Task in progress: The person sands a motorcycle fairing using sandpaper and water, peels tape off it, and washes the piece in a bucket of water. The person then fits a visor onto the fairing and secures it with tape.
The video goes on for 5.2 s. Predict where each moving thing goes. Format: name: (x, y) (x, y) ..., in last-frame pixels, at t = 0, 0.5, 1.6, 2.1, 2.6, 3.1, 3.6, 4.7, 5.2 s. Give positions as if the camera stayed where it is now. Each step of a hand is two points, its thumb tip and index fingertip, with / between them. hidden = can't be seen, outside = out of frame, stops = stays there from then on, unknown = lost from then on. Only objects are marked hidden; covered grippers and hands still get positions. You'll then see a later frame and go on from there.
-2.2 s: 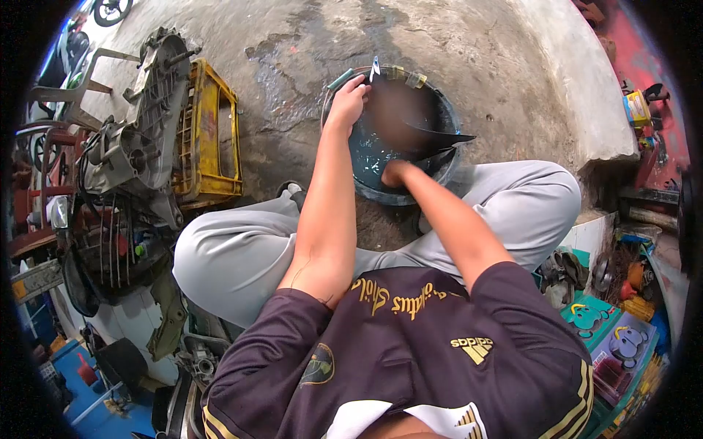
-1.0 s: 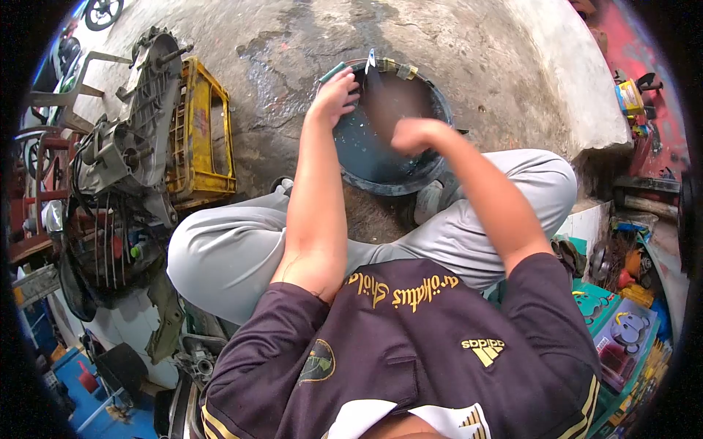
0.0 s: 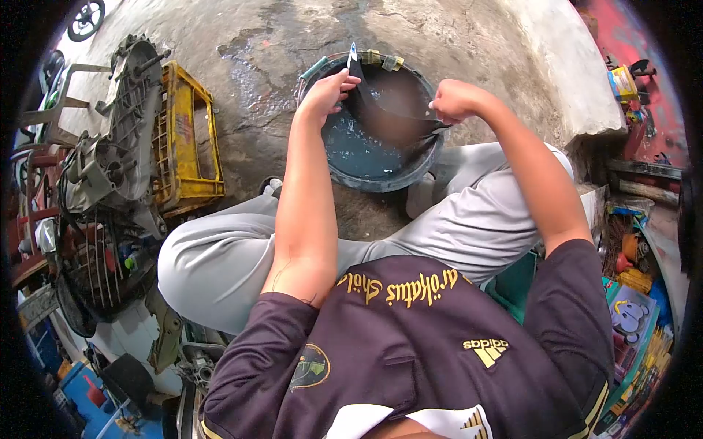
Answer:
left hand: (344, 70)/(359, 80) (339, 74)/(347, 78) (361, 72)/(362, 72) (349, 73)/(347, 75) (342, 67)/(339, 69) (355, 83)/(359, 81) (338, 75)/(340, 72) stops
right hand: (432, 107)/(445, 118) (401, 110)/(411, 120) (402, 136)/(408, 148) (391, 150)/(400, 148) (347, 159)/(355, 170) (372, 64)/(368, 69) (371, 142)/(377, 149) (380, 36)/(369, 42) (366, 138)/(372, 147)

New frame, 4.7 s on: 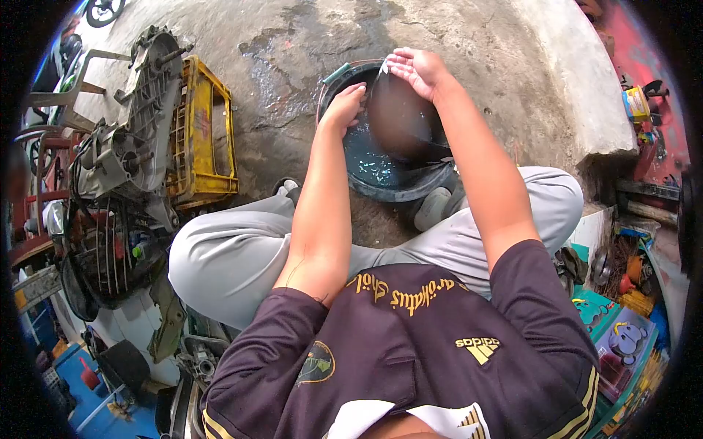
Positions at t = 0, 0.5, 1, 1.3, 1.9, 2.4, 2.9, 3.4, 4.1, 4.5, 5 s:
black motorcycle fairing with blue decals: (400, 130) (394, 116) (399, 124) (396, 136) (396, 123) (395, 124) (399, 132) (395, 125) (391, 124) (395, 129) (396, 130)
left hand: (362, 88)/(365, 85) (360, 88)/(362, 84) (359, 87)/(361, 83) (367, 88)/(369, 86) (366, 90)/(370, 87) (366, 90)/(370, 86) (369, 92)/(371, 87) (371, 93)/(366, 86) (387, 104)/(354, 84) (388, 110)/(353, 83) (391, 112)/(352, 85)
right hand: (403, 47)/(392, 51) (384, 148)/(389, 156) (363, 151)/(369, 162) (386, 100)/(382, 116) (403, 157)/(405, 162) (372, 153)/(379, 164) (446, 121)/(454, 131) (402, 174)/(408, 178) (374, 158)/(382, 171) (427, 129)/(435, 142) (456, 65)/(425, 80)

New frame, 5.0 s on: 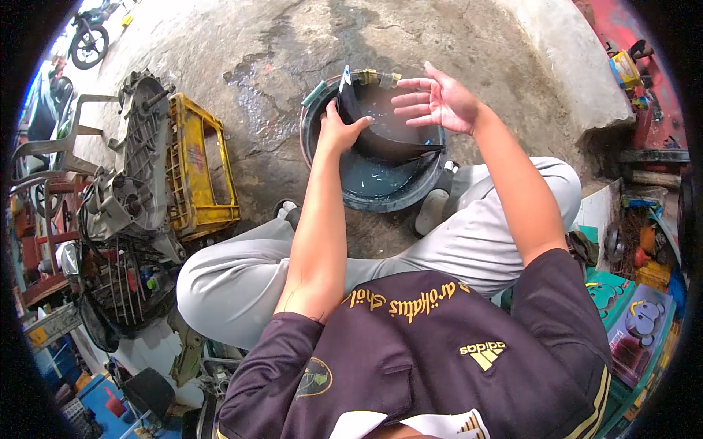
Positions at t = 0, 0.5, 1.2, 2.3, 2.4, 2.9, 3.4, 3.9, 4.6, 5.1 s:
black motorcycle fairing with blue decals: (380, 140) (375, 155) (376, 169) (355, 115) (352, 112) (336, 106) (313, 92) (339, 114) (357, 109) (365, 112)
left hand: (372, 124)/(332, 102) (358, 133)/(323, 99) (353, 172)/(355, 163) (321, 125)/(324, 129) (320, 126)/(323, 130) (322, 124)/(314, 126) (287, 90)/(294, 95) (326, 128)/(315, 140) (340, 125)/(326, 123) (342, 134)/(335, 122)
right hand: (424, 66)/(398, 87) (431, 74)/(408, 74) (484, 52)/(441, 54) (410, 88)/(420, 102) (409, 88)/(419, 102) (405, 89)/(412, 98) (398, 102)/(406, 108) (385, 113)/(386, 110) (392, 106)/(392, 105) (392, 105)/(392, 107)

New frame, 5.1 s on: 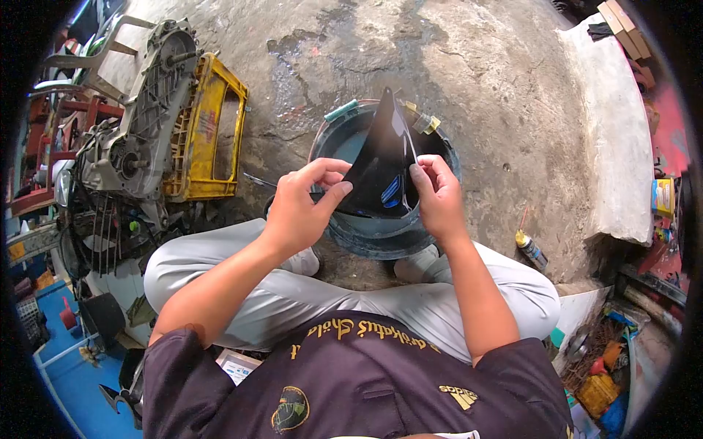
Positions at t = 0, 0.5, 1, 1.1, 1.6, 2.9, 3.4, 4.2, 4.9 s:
black motorcycle fairing with blue decals: (380, 167) (396, 170) (383, 171) (381, 171) (394, 147) (353, 182) (386, 159) (372, 160) (375, 164)
left hand: (345, 187)/(343, 170) (328, 169)/(326, 134) (332, 173)/(325, 156) (331, 174)/(324, 159) (342, 195)/(342, 169) (300, 141)/(294, 128) (346, 192)/(333, 155) (336, 178)/(327, 154) (338, 178)/(329, 153)
right hand: (412, 167)/(412, 167) (467, 147)/(457, 148) (461, 153)/(441, 150) (456, 157)/(435, 153) (453, 164)/(433, 155) (425, 175)/(408, 168) (451, 172)/(435, 163) (449, 172)/(429, 159) (451, 174)/(429, 160)

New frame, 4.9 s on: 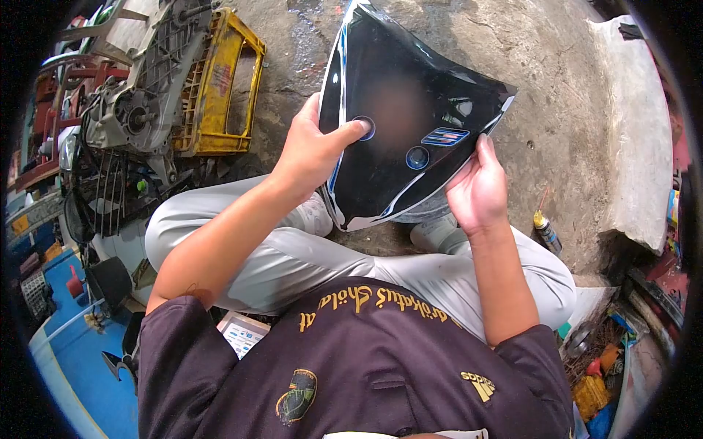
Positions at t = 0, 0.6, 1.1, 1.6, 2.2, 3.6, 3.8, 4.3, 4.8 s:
black motorcycle fairing with blue decals: (404, 115) (405, 115) (406, 123) (408, 123) (409, 124) (404, 142) stops
left hand: (364, 125)/(355, 100) (354, 132)/(353, 99) (358, 138)/(333, 94) (367, 138)/(337, 95) (365, 135)/(338, 94) (360, 131)/(356, 106) (376, 114)/(372, 89) (359, 83)/(362, 46) (404, 58)/(406, 27)
right hand: (484, 135)/(462, 118) (485, 135)/(461, 116) (491, 136)/(475, 115) (491, 135)/(474, 116) (489, 137)/(464, 118) (470, 117)/(485, 115) (465, 96)/(474, 92) (480, 56)/(482, 44) (438, 68)/(432, 43)

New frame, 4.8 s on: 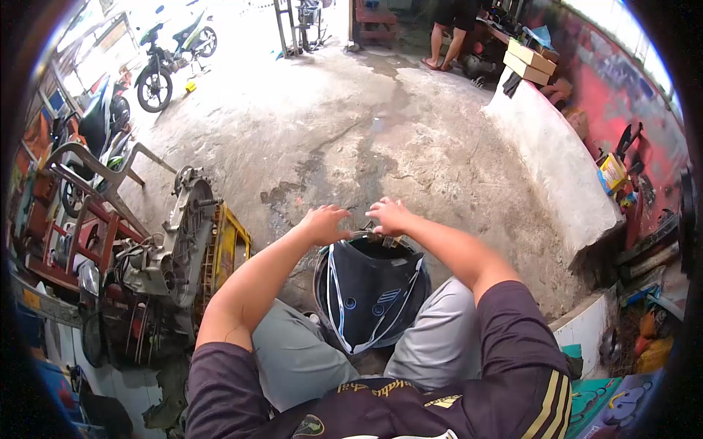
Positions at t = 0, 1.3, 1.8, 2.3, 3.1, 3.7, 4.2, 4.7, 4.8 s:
small yellowish sandpaper piece: (368, 232) (352, 214) (361, 220) (369, 220) (374, 208) (363, 205) (371, 205) stops
left hand: (351, 236)/(348, 213) (350, 223)/(348, 215) (356, 223)/(355, 215) (362, 222)/(357, 217) (363, 209)/(362, 204) (357, 209)/(355, 203) (364, 209)/(367, 202) (364, 213)/(362, 202) (363, 214)/(360, 204)
right hand: (376, 233)/(368, 216) (356, 213)/(354, 212) (367, 222)/(362, 214) (375, 222)/(378, 222) (377, 221)/(374, 214) (368, 211)/(370, 215) (376, 211)/(372, 209) (375, 216)/(371, 213) (374, 217)/(371, 214)

